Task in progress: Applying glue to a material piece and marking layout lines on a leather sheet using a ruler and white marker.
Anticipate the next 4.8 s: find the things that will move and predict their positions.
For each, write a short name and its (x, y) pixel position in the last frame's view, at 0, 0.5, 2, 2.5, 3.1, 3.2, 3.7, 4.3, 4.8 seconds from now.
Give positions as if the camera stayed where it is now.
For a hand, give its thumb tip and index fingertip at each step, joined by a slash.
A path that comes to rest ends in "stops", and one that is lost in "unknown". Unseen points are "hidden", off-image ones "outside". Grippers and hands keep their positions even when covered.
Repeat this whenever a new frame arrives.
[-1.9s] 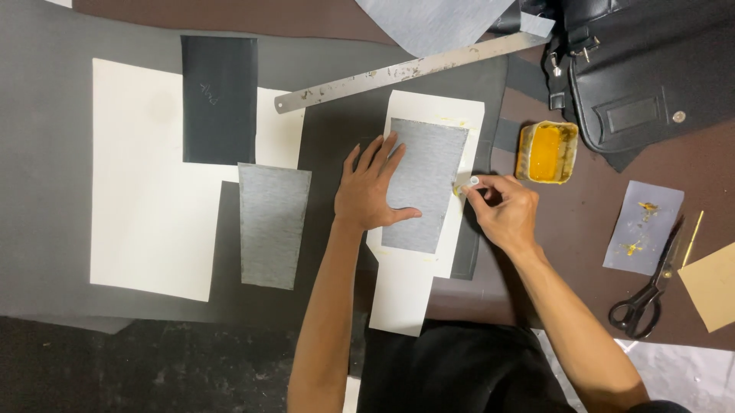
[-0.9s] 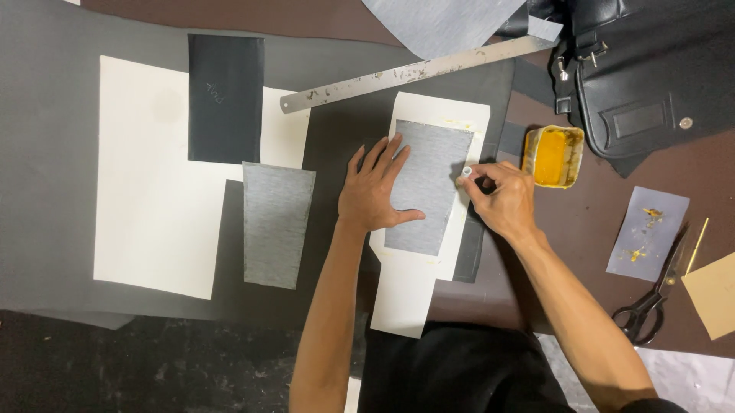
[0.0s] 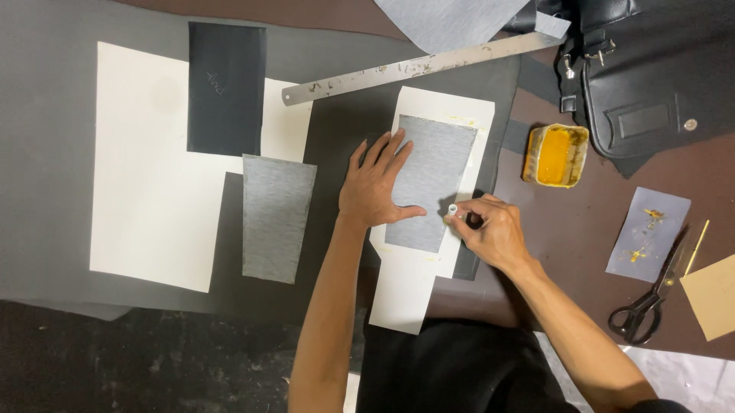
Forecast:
white glue applicator stick: (451, 212) (441, 241) (592, 180) (544, 238) (444, 257) (444, 256) (422, 249) (406, 244) (414, 245)
left hand: (427, 213)/(411, 144) (429, 213)/(411, 144) (417, 186)/(407, 138) (405, 182)/(395, 135) (406, 216)/(412, 167) (406, 215)/(412, 167) (408, 224)/(411, 165) stops
right hand: (450, 217)/(455, 211) (441, 248)/(443, 241) (593, 180)/(600, 177) (547, 243)/(558, 242) (438, 257)/(450, 261) (437, 254)/(448, 260) (416, 247)/(426, 253) (399, 242)/(408, 247) (410, 243)/(420, 250)

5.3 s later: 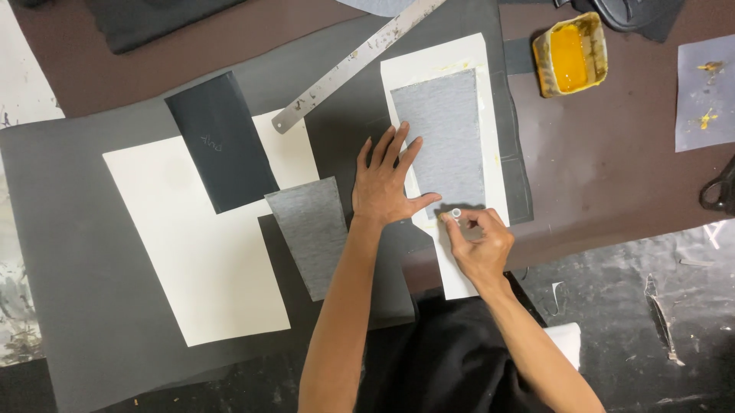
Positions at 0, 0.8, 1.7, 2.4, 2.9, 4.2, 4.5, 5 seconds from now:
white glue applicator stick: (452, 215) (484, 209) (471, 211) (489, 208) (593, 54) (661, 157) (502, 208) (478, 206)
right hand: (445, 216)/(456, 216) (478, 210)/(490, 213) (466, 212)/(475, 215) (484, 208)/(497, 212) (589, 54)/(600, 53) (675, 159)/(664, 157) (501, 210)/(514, 208) (471, 210)/(483, 209)

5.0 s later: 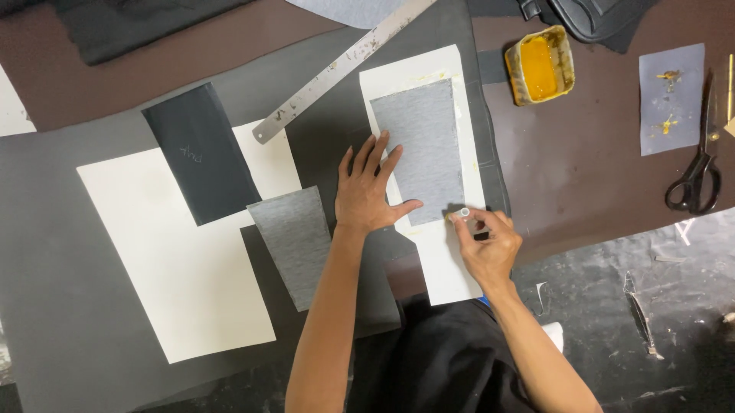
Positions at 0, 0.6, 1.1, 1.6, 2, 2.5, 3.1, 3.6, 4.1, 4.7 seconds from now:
white glue applicator stick: (459, 213) (565, 169) (559, 62) (576, 58) (588, 78) (595, 76) (604, 72) (595, 71) (601, 62) (586, 89)
white paddle-shaped card: (425, 174) (425, 174) (425, 174) (425, 174) (425, 174) (431, 172) (382, 213) (388, 169) (394, 178) (408, 162)
grey tapered material piece: (421, 151) (421, 151) (421, 151) (421, 151) (421, 151) (420, 143) (397, 194) (407, 188) (411, 195) (414, 187)
left hand: (423, 202)/(401, 146) (420, 205)/(401, 147) (410, 184)/(390, 141) (402, 178)/(379, 140) (445, 260)/(426, 300) (466, 295)/(461, 299) (280, 329)/(292, 279) (358, 64)/(373, 30) (336, 183)/(300, 174) (378, 147)/(351, 117)
right hand: (453, 217)/(464, 216) (572, 168)/(582, 170) (557, 65)/(566, 56) (575, 58)/(583, 51) (588, 77)/(599, 71) (595, 72)/(607, 69) (605, 68)/(618, 63) (593, 78)/(602, 62) (598, 69)/(612, 55) (588, 87)/(598, 75)

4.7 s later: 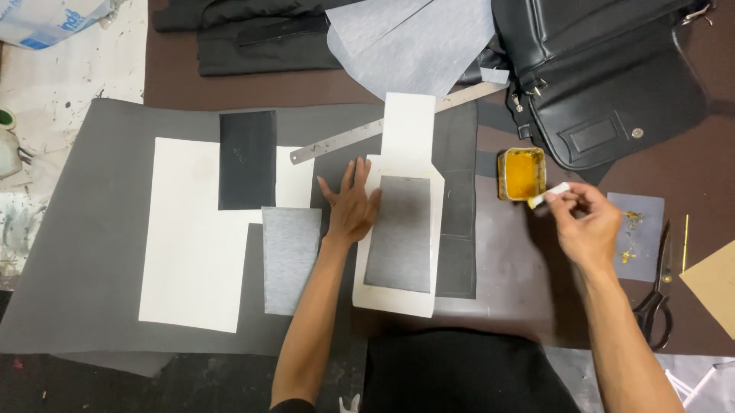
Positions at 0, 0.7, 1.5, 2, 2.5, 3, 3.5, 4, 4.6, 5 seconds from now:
white glue applicator stick: (549, 195) (459, 185) (437, 172) (430, 174) (431, 182) (426, 173) (430, 180) (434, 183) (426, 201) (534, 149)
small tub of yellow glue: (521, 173) (520, 166) (526, 158) stops
left hand: (377, 187)/(367, 162) (389, 226)/(363, 182) (389, 227)/(361, 180) (388, 227)/(361, 179) (388, 227)/(369, 179) stops
right hand: (550, 194)/(559, 187) (459, 189)/(465, 174) (438, 175)/(441, 167) (429, 176)/(433, 171) (433, 185)/(438, 181) (428, 177)/(430, 171) (430, 183)/(435, 180) (436, 187)/(440, 184) (427, 207)/(432, 201) (533, 149)/(540, 147)

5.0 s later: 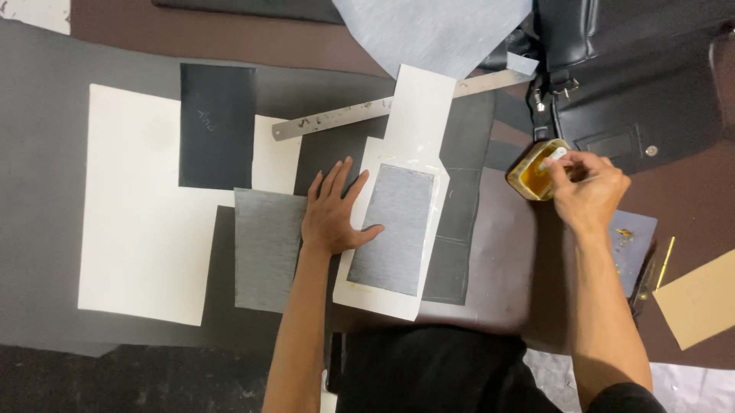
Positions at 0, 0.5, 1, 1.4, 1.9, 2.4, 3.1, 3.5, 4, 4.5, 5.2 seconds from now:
white glue applicator stick: (552, 159) (561, 166) (569, 193) (468, 213) (429, 214) (432, 222) (424, 242) (428, 254) (414, 288) (549, 164) (572, 186)
right hand: (551, 160)/(559, 159) (561, 165)/(569, 164) (570, 191)/(579, 191) (467, 216)/(475, 208) (427, 218)/(433, 213) (432, 225)/(438, 223) (423, 246)/(428, 243) (429, 259)/(432, 256) (413, 292)/(416, 289) (548, 165)/(552, 168) (573, 183)/(581, 185)

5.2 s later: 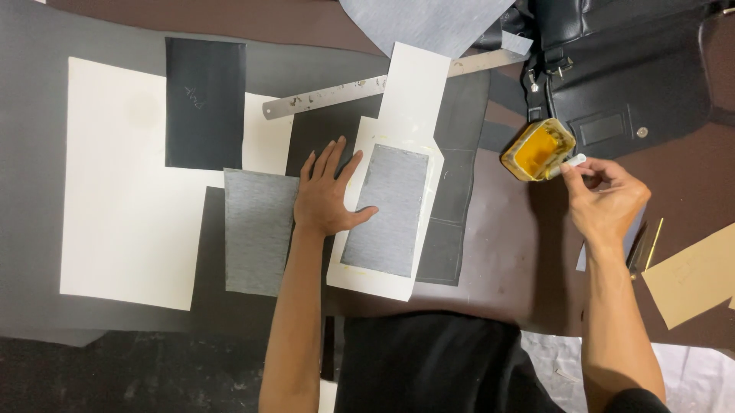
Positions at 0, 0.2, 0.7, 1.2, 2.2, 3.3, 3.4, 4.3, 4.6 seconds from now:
white glue applicator stick: (566, 165) (561, 172) (433, 173) (449, 183) (431, 191) (426, 227) (420, 230) (413, 269) (417, 267)
right hand: (567, 162)/(575, 164) (562, 170)/(570, 171) (434, 177)/(440, 172) (449, 185)/(455, 180) (432, 192)/(437, 188) (426, 231)/(432, 227) (420, 235)/(425, 230) (412, 274)/(417, 272) (417, 271)/(422, 268)

